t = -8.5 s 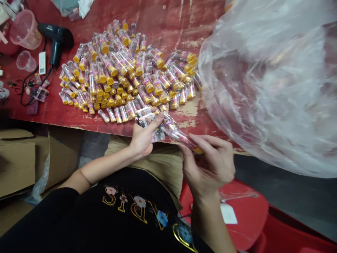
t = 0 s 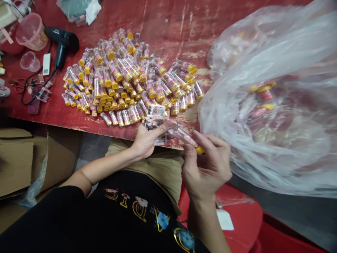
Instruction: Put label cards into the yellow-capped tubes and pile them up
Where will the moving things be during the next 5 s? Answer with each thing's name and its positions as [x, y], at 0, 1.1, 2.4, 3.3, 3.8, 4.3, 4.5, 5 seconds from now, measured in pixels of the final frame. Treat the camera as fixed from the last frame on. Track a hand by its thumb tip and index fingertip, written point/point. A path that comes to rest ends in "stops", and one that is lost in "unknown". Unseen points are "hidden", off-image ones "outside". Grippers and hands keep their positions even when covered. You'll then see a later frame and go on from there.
stack of printed labels: [156, 120] [148, 121] [149, 123] [148, 125] [152, 126] [156, 126] [154, 123] [144, 113]
yellow-capped clear tube: [187, 138] [196, 145] [177, 152] [188, 145] [178, 140] [179, 133] [177, 130] [167, 56]
left hand: [177, 120]/[165, 121] [165, 118]/[158, 118] [165, 123]/[158, 120] [162, 121]/[158, 116] [174, 125]/[160, 111] [183, 134]/[165, 112] [181, 130]/[166, 110] [156, 104]/[154, 101]
right hand: [187, 147]/[195, 131] [201, 145]/[199, 136] [182, 141]/[179, 138] [193, 155]/[200, 142] [181, 157]/[193, 141] [181, 144]/[188, 137] [179, 141]/[185, 135] [166, 46]/[167, 52]

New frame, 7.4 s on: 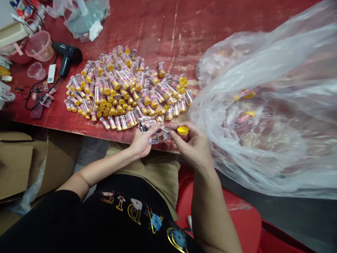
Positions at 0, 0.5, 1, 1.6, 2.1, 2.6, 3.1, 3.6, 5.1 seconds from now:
stack of printed labels: [151, 129] [144, 123] [143, 124] [145, 129] [146, 129] [145, 130] [131, 131] [84, 132] [141, 128]
yellow-capped clear tube: [183, 132] [186, 127] [196, 136] [168, 138] [160, 129] [161, 129] [142, 130] [91, 134] [103, 124]
left hand: [162, 119]/[156, 116] [163, 121]/[150, 112] [160, 118]/[149, 114] [159, 120]/[150, 115] [161, 124]/[152, 117] [161, 123]/[154, 119] [142, 126]/[140, 124] [95, 129]/[89, 129] [163, 130]/[150, 132]
right hand: [168, 131]/[170, 129] [176, 126]/[175, 121] [203, 138]/[205, 127] [167, 153]/[182, 145] [166, 142]/[168, 132] [168, 139]/[168, 136] [149, 140]/[150, 135] [146, 148]/[147, 141] [167, 132]/[163, 138]

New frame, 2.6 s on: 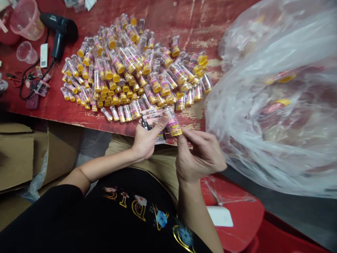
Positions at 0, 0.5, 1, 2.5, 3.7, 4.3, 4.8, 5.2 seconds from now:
stack of printed labels: [152, 123] [135, 124] [84, 124] [148, 120] [157, 119] [163, 122] [154, 123] [116, 109]
yellow-capped clear tube: [173, 122] [151, 123] [93, 127] [104, 116] stops
yellow-capped clear tube: hidden hidden hidden hidden [189, 134] [186, 131] [172, 128] [128, 110]
left hand: [174, 115]/[163, 109] [150, 118]/[146, 115] [95, 121]/[89, 121] [176, 123]/[158, 124] [186, 114]/[169, 107] [194, 129]/[174, 129] [176, 130]/[163, 132] [135, 113]/[122, 109]
right hand: [179, 133]/[180, 130] [157, 134]/[159, 128] [152, 142]/[154, 135] [179, 125]/[173, 132] [197, 154]/[204, 147] [189, 144]/[201, 134] [178, 139]/[186, 133] [182, 144]/[187, 136]

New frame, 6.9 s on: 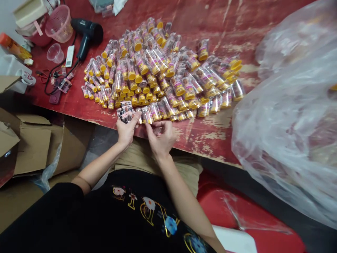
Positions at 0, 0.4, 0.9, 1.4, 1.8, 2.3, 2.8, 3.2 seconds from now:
stack of printed labels: [126, 112] [128, 111] [129, 113] [127, 109] [139, 121] [178, 128] [172, 129] [177, 127]
yellow-capped clear tube: [159, 129] [158, 131] [161, 138] [158, 132] [165, 145] [202, 140] [219, 145] [217, 141]
left hand: [142, 110]/[135, 117] [146, 110]/[140, 108] [148, 112]/[140, 116] [141, 106]/[137, 107] [150, 116]/[150, 118] [182, 122]/[184, 110] [176, 105]/[174, 106] [182, 106]/[174, 103]
right hand: [147, 123]/[155, 127] [149, 124]/[154, 121] [151, 128]/[157, 123] [147, 123]/[153, 120] [152, 134]/[157, 131] [181, 136]/[176, 136] [200, 127]/[195, 128] [203, 125]/[199, 128]

